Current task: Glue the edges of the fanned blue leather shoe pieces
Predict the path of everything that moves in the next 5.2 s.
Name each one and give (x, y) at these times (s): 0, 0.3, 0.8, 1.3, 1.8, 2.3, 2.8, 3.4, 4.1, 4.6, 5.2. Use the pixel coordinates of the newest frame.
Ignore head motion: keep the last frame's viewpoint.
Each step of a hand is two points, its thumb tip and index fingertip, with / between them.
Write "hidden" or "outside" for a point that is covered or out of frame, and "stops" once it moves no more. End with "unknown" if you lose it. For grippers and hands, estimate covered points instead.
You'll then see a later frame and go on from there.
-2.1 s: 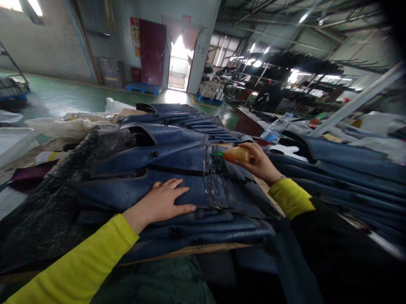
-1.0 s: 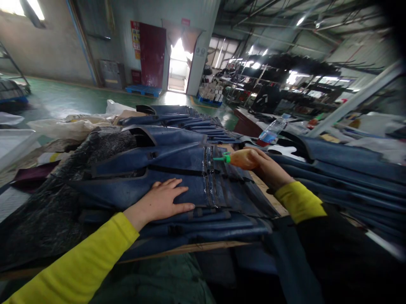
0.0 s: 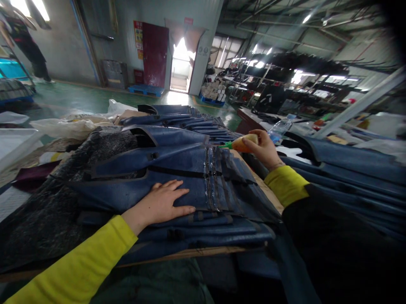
amber glue bottle with green nozzle: (243, 144) (242, 143) (245, 155) (243, 155) (245, 159) (249, 164) (251, 168) (257, 179) (261, 191) (261, 193) (254, 184)
right hand: (243, 140)/(249, 134) (241, 140)/(246, 134) (244, 150)/(244, 145) (242, 151)/(243, 145) (243, 154)/(243, 149) (248, 158)/(247, 154) (252, 162)/(249, 157) (255, 174)/(251, 166) (262, 186)/(255, 176) (264, 192)/(259, 178) (256, 184)/(254, 171)

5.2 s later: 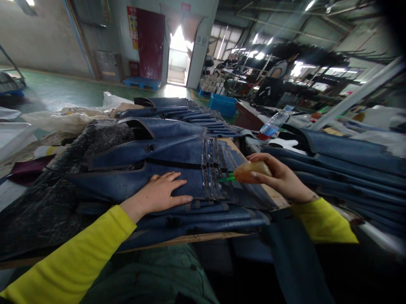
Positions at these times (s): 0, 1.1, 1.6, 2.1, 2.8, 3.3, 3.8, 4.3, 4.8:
amber glue bottle with green nozzle: (250, 173) (242, 157) (239, 152) (239, 153) (236, 137) (246, 140) (243, 140) (246, 149) (249, 152)
right hand: (251, 173)/(250, 161) (242, 158)/(245, 147) (237, 153)/(239, 142) (237, 154)/(240, 142) (235, 138)/(240, 128) (247, 134)/(250, 131) (242, 135)/(244, 131) (244, 142)/(244, 140) (247, 146)/(246, 142)

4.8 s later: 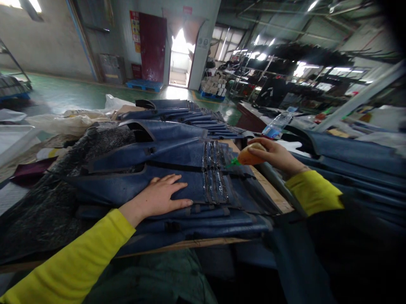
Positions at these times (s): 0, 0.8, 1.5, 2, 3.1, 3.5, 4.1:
amber glue bottle with green nozzle: (251, 155) (257, 164) (267, 181) (269, 186) (268, 186) (260, 175) (259, 168)
right hand: (249, 149)/(247, 145) (255, 157)/(252, 153) (264, 171)/(257, 167) (269, 176)/(261, 171) (270, 181)/(262, 170) (261, 174)/(259, 161) (259, 169)/(261, 156)

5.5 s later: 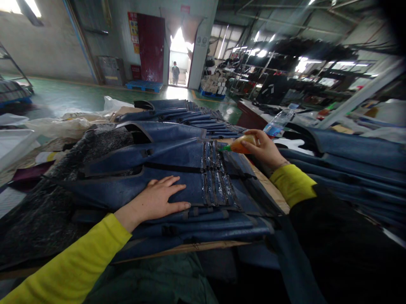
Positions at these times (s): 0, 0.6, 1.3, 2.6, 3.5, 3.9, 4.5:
amber glue bottle with green nozzle: (242, 144) (252, 145) (259, 154) (267, 162) (278, 177) (283, 181) (285, 183)
right hand: (241, 142)/(244, 134) (254, 139)/(256, 135) (259, 146)/(256, 145) (265, 153)/(260, 151) (278, 166)/(270, 163) (282, 171)/(272, 166) (285, 173)/(277, 166)

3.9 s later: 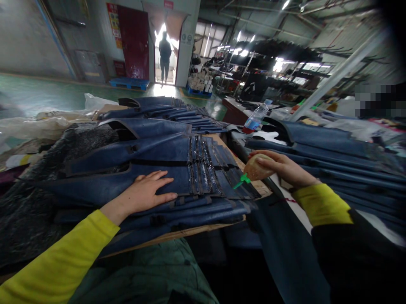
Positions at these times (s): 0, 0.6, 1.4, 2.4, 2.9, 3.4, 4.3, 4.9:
amber glue bottle with green nozzle: (258, 167) (260, 169) (269, 176) (254, 169) (249, 161) (240, 154) (231, 141) (303, 187)
right hand: (256, 158)/(250, 155) (259, 160)/(253, 155) (272, 166)/(263, 160) (256, 165)/(253, 155) (250, 159)/(251, 148) (241, 152)/(242, 143) (231, 138)/(234, 132) (312, 181)/(283, 178)

